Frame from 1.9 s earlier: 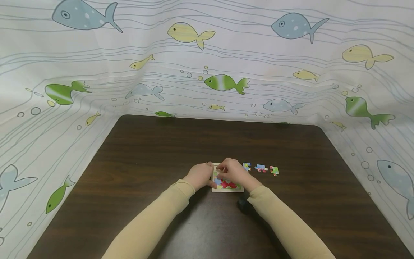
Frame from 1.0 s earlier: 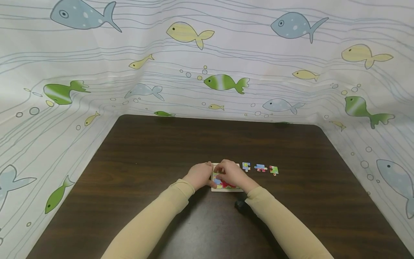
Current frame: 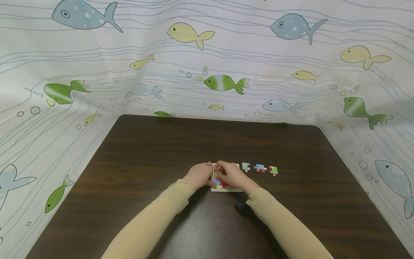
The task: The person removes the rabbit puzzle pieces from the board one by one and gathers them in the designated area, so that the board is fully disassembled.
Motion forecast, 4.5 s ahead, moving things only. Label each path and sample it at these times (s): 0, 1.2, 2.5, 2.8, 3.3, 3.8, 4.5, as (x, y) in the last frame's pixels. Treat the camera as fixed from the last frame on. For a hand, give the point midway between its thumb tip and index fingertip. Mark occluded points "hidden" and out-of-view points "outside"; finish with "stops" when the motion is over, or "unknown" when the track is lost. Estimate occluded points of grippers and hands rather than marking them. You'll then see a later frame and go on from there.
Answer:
pale green and white puzzle piece: (217, 176) (219, 175) (243, 178) (248, 179) stops
right hand: (212, 176) (214, 176) (238, 176) (244, 178) stops

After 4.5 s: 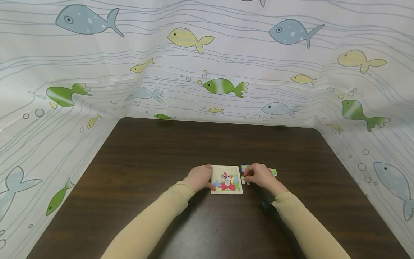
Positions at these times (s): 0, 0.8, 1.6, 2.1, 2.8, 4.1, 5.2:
right hand: (242, 180) (230, 175) (220, 179) (219, 180) (221, 180) (221, 178) (223, 174)

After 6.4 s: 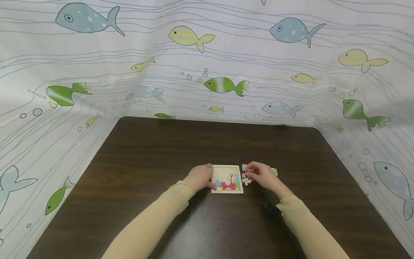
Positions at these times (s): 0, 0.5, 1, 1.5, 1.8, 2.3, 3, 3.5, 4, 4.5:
pink and white rabbit face puzzle piece: (248, 176) (257, 181) (261, 183) stops
right hand: (244, 175) (255, 177) (258, 179) (255, 179) (256, 179) (255, 176) (238, 175) (232, 178) (231, 181) (230, 183)

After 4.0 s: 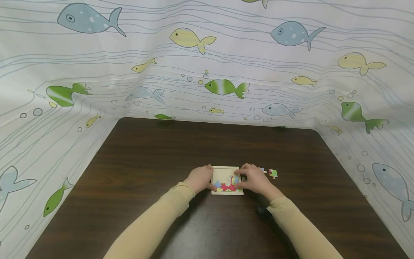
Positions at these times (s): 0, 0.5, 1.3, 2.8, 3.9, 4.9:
blue and white puzzle piece with orange stripe: (234, 180) (234, 180) (235, 179) (244, 180) (258, 181) (274, 185)
right hand: (231, 183) (231, 184) (231, 185) (240, 178) (255, 179) (270, 186)

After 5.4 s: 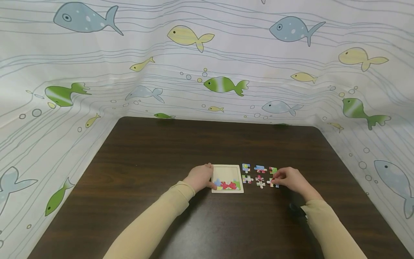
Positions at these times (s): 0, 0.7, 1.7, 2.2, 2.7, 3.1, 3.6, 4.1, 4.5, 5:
right hand: (271, 183) (271, 183) (270, 181) (263, 180) (253, 177) (246, 178) (240, 179) (234, 179) (230, 180) (224, 181)

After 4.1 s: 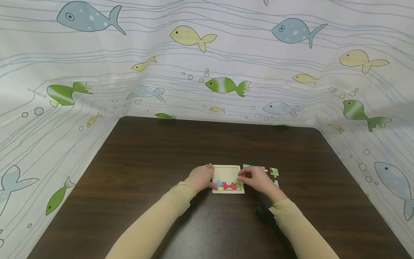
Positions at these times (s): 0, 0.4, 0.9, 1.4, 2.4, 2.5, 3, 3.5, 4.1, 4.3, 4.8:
right hand: (235, 180) (231, 180) (225, 182) (220, 184) (216, 187) stops

